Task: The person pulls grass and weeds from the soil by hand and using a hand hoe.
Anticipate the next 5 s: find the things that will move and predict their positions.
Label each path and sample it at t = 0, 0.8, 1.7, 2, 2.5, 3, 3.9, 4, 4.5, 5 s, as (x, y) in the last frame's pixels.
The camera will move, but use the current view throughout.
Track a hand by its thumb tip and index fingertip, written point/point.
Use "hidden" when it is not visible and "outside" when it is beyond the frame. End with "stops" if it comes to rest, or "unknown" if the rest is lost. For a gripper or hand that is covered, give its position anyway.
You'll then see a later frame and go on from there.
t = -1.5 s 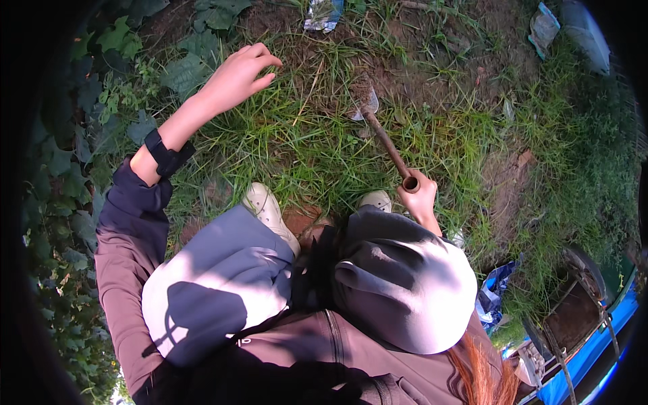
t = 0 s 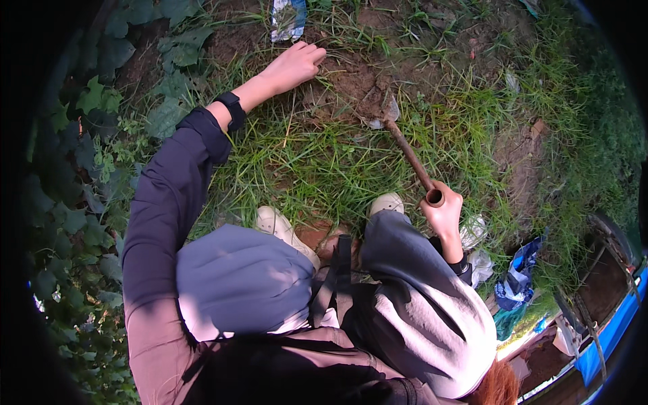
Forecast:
hand hoe with rusty handle: (401, 142) (396, 139) (391, 74) (401, 97) (399, 101) (401, 111) (412, 95) stops
bunch of long grass weeds: hidden hidden (351, 34) (351, 34) (351, 34) (357, 21) (340, 25) (335, 25) (330, 32) (323, 26)
left hand: (310, 74)/(306, 72) (299, 65)/(300, 57) (298, 63)/(307, 44) (301, 52)/(311, 22) (364, 35)/(377, 13) (342, 19)/(339, 13) (322, 31)/(322, 26) (317, 32)/(317, 26) (319, 45)/(332, 10) (302, 28)/(307, 22)
right hand: (424, 199)/(428, 186) (419, 197)/(424, 183) (401, 118)/(407, 114) (414, 143)/(420, 136) (409, 151)/(415, 145) (412, 164)/(419, 153) (421, 147)/(428, 139) stops

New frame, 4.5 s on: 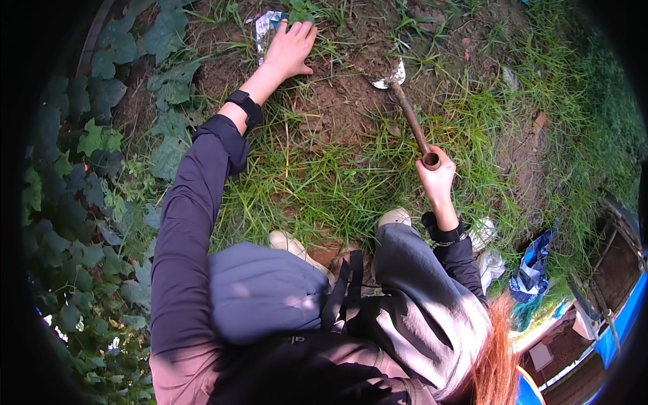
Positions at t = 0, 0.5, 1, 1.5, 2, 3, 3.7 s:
hand hoe with rusty handle: (405, 106) (406, 106) (401, 111) (398, 111) (400, 106) (397, 84) (404, 90)
bunch of long grass weeds: (316, 54) (308, 48) (260, 28) (152, 128) (183, 332) (273, 335) (289, 331)
left hand: (308, 66)/(316, 28) (288, 50)/(292, 44) (253, 31)/(249, 26) (140, 143)/(138, 132) (184, 343)/(176, 341) (282, 330)/(280, 332) (302, 324)/(292, 331)
right hand: (417, 159)/(423, 149) (418, 161)/(424, 149) (419, 172)/(425, 160) (423, 161)/(424, 152) (432, 129)/(431, 131) (413, 102)/(422, 109) (425, 104)/(436, 111)

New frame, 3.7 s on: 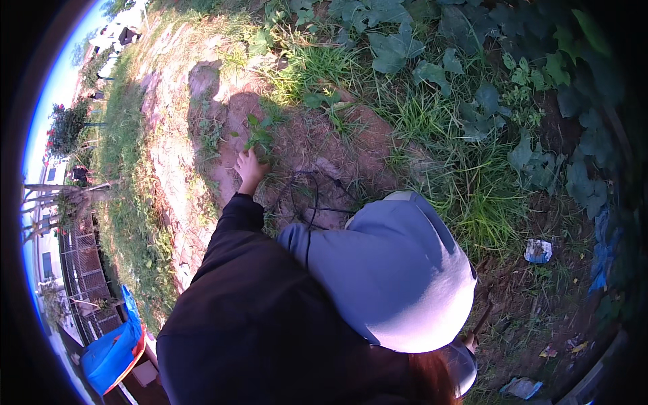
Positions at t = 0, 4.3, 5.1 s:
hand hoe with rusty handle: (483, 317) (469, 311) (460, 318)
left hand: (266, 166)/(256, 150) (220, 135)/(222, 141) (489, 170)/(517, 158)
right hand: (473, 328)/(467, 334) (455, 329)/(448, 333) (428, 336)/(434, 337)

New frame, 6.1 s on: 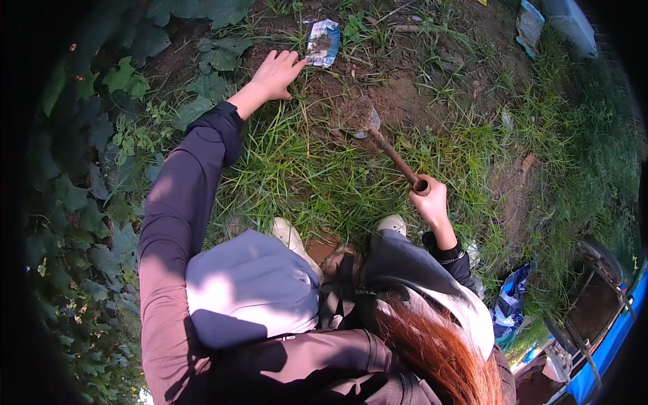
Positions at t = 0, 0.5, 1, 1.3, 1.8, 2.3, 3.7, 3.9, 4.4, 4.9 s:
hand hoe with rusty handle: (387, 148) (393, 158) (393, 152) (392, 153) (389, 155) (392, 155) (400, 195) (387, 180) (393, 193) (374, 177)
left hand: (288, 94)/(303, 60) (287, 78)/(290, 76) (256, 73)/(264, 63) (298, 101)/(320, 86) (294, 95)/(293, 93) (252, 64)/(248, 60) (280, 146)/(282, 131) (287, 153)/(288, 137) (285, 148)/(287, 132) (317, 144)/(325, 125)
right hand: (410, 192)/(413, 181) (414, 202)/(417, 190) (416, 198)/(418, 185) (413, 199)/(415, 187) (408, 199)/(411, 187) (411, 200)/(415, 188) (426, 234)/(429, 223) (416, 220)/(417, 212) (416, 230)/(418, 220) (398, 216)/(396, 205)

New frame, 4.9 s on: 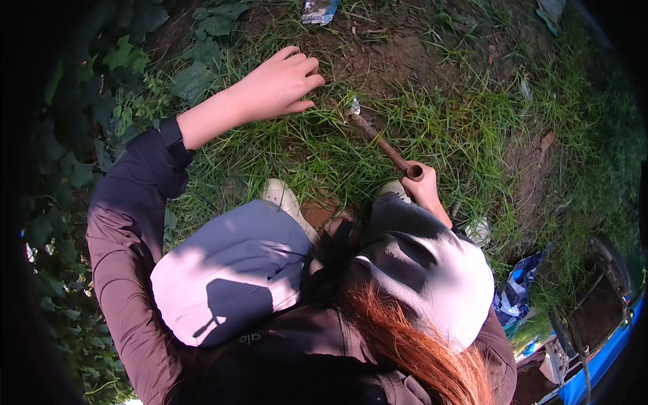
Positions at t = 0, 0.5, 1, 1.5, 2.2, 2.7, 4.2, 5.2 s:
hand hoe with rusty handle: (376, 138) (384, 149) (403, 162) (402, 152) (404, 102) (406, 87) (343, 129) (331, 126)
small tuft of grass: (332, 111) (351, 104) (330, 84) (224, 116) (214, 312) (261, 324) hidden hidden
left hand: (307, 99)/(315, 79) (343, 106)/(356, 87) (313, 82)/(310, 76) (208, 123)/(202, 118) (209, 331)/(208, 334) (257, 334)/(259, 337) (263, 152)/(261, 136) (251, 133)/(248, 116)
right hand: (401, 181)/(400, 169) (408, 192)/(409, 184) (427, 210)/(430, 196) (429, 202)/(434, 188) (441, 139)/(442, 122) (438, 119)/(437, 103) (383, 169)/(384, 156) (357, 158)/(359, 145)

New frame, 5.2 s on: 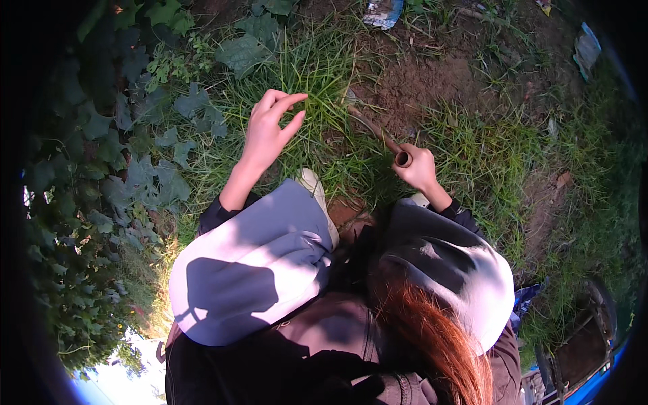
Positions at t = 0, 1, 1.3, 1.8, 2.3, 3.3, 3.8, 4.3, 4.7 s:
hand hoe with rusty handle: (373, 127) (409, 147) (419, 153) (414, 162) (396, 141) (362, 74) (392, 98) (404, 116) (402, 114)
dry straw-colored stalk: (352, 67) (356, 63) (335, 56) (313, 67) (316, 67) (287, 76) (322, 71) stops
left hand: (301, 114)/(303, 96) (340, 90)/(341, 82) (310, 76)/(308, 75) (286, 98)/(285, 98) (284, 102)/(284, 102) (255, 124)/(255, 123) (311, 40)/(311, 17) (341, 26)/(333, 8) (334, 28)/(336, 21)
right hand: (393, 162)/(396, 151) (435, 194)/(437, 183) (442, 204)/(445, 194) (441, 211)/(445, 197) (423, 190)/(426, 175) (380, 104)/(384, 100) (418, 137)/(422, 129) (425, 165)/(430, 156) (424, 162)/(428, 154)

